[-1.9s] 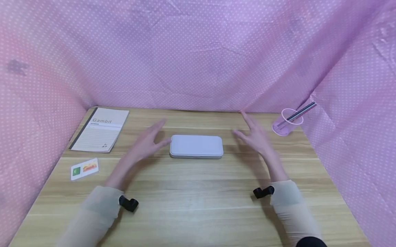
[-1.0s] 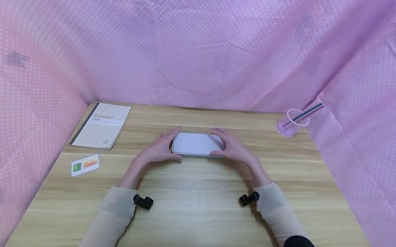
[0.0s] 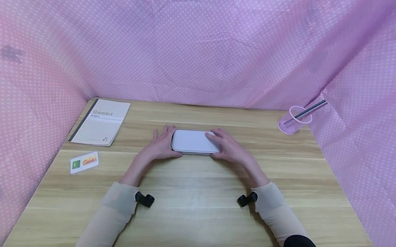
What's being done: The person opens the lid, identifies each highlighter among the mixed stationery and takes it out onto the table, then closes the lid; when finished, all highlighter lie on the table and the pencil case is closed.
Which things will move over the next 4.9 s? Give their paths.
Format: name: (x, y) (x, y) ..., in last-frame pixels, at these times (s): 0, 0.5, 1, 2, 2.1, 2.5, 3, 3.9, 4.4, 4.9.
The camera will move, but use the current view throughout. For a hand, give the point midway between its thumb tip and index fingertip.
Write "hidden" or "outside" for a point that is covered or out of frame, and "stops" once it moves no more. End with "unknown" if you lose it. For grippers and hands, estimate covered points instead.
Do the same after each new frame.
white hinged pencil case: (197, 142) (197, 142) (197, 141) (197, 142) (197, 142) (197, 142) (197, 142) (199, 140) (200, 136) (200, 134)
right hand: (206, 145) (207, 145) (205, 145) (205, 145) (205, 145) (205, 145) (206, 145) (208, 134) (218, 118) (221, 112)

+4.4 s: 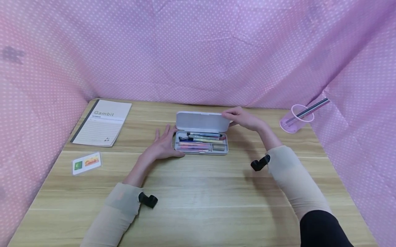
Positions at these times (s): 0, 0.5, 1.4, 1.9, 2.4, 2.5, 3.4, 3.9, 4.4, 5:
right hand: (219, 117) (223, 111) (224, 111) (233, 111) (215, 131) (214, 134) (213, 143) stops

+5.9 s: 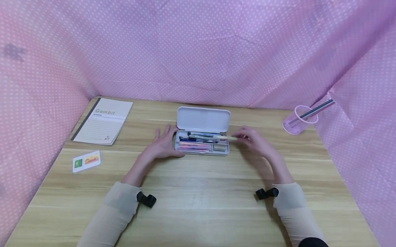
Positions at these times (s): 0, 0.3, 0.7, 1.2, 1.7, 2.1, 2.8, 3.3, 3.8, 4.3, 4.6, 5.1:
pale yellow highlighter: (228, 138) (243, 133) (247, 133) (247, 135) stops
right hand: (234, 139) (249, 135) (253, 134) (253, 136) (252, 136) (253, 137) (253, 131) (228, 128) (209, 134) (207, 140) stops

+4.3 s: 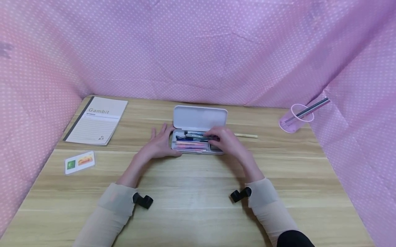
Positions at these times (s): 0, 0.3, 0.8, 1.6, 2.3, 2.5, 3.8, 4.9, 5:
pale green highlighter: (204, 137) (203, 137) (204, 138) (204, 139) (204, 139) (207, 139) (243, 139) stops
right hand: (204, 139) (206, 139) (206, 140) (207, 141) (207, 141) (211, 139) (249, 140) stops

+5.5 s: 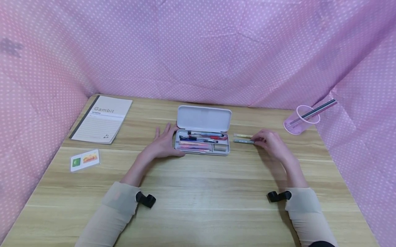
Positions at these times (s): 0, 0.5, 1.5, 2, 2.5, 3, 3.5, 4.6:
blue highlighter: (209, 134) (209, 134) (209, 134) (209, 134) (209, 135) (209, 136) (209, 136) (248, 142)
right hand: (253, 143) (248, 134) (209, 135) (210, 137) (211, 137) (211, 136) (212, 136) (254, 144)

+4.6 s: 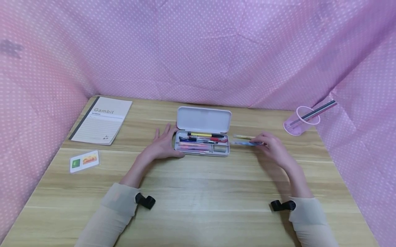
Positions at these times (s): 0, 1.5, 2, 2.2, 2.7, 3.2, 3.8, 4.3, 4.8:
right hand: (254, 145) (255, 148) (255, 149) (255, 149) (255, 148) (250, 143) (207, 142) (197, 148) (198, 149)

